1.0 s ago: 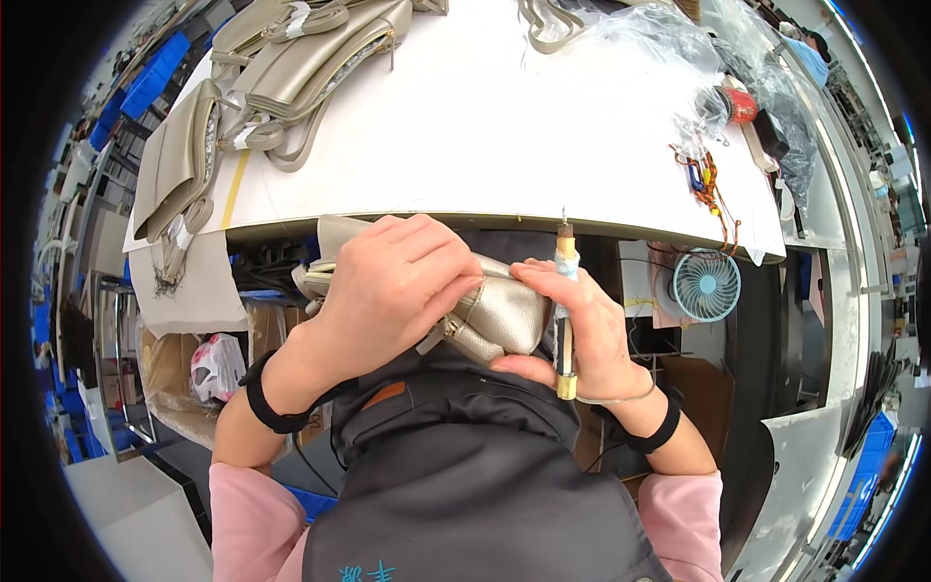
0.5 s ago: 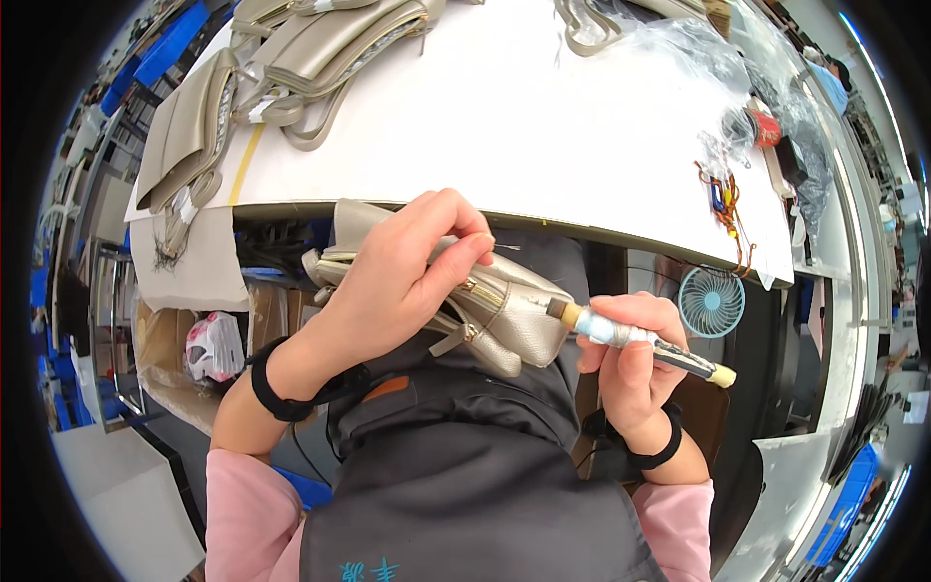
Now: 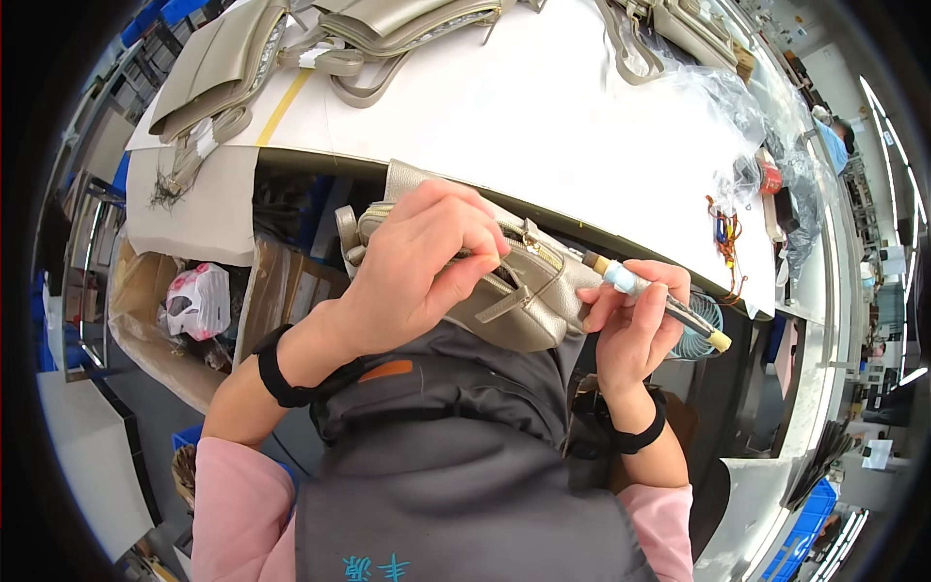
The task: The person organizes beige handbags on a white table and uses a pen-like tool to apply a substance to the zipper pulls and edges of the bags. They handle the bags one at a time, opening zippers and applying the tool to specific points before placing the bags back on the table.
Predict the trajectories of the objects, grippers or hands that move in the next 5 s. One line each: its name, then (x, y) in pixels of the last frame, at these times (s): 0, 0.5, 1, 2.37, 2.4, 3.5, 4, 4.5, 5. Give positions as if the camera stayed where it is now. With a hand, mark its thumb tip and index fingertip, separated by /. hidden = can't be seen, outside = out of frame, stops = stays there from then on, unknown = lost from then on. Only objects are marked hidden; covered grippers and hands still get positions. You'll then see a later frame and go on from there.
beige handbag: (487, 279) (472, 270) (469, 265) (465, 268) (460, 267) (501, 205) (460, 90) (467, 93) (520, 120)
pen-like tool with blue tape: (650, 298) (622, 304) (611, 300) (649, 300) (652, 301) (741, 346) (766, 383) (688, 287) (626, 230)
left hand: (485, 256)/(480, 260) (487, 297)/(474, 294) (487, 298)/(474, 299) (394, 201)/(387, 169) (378, 189)/(370, 141) (410, 134)/(403, 103) (340, 59)/(362, 61) (334, 77)/(336, 80) (415, 212)/(381, 91)
right hand: (653, 287)/(633, 269) (608, 283)/(590, 276) (582, 281)/(577, 274) (649, 286)/(628, 267) (659, 290)/(637, 265) (713, 306)/(754, 290) (741, 343)/(783, 342) (638, 263)/(695, 241) (594, 217)/(631, 195)

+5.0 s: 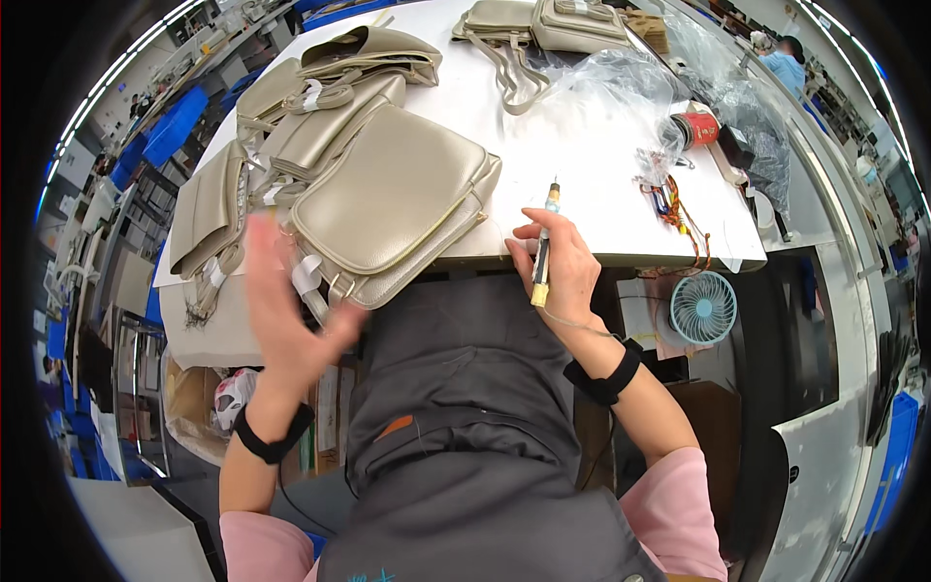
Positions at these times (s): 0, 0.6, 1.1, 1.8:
beige handbag: (393, 201) (416, 301) (417, 340) (411, 344)
pen-like tool with blue tape: (545, 243) (683, 280) (537, 315) (522, 322)
left hand: (351, 292)/(289, 224) (307, 323)/(314, 280) (387, 326)/(395, 273) (462, 382)/(460, 326)
right hand: (516, 245)/(532, 212) (601, 272)/(667, 223) (498, 333)/(507, 292) (483, 360)/(488, 301)

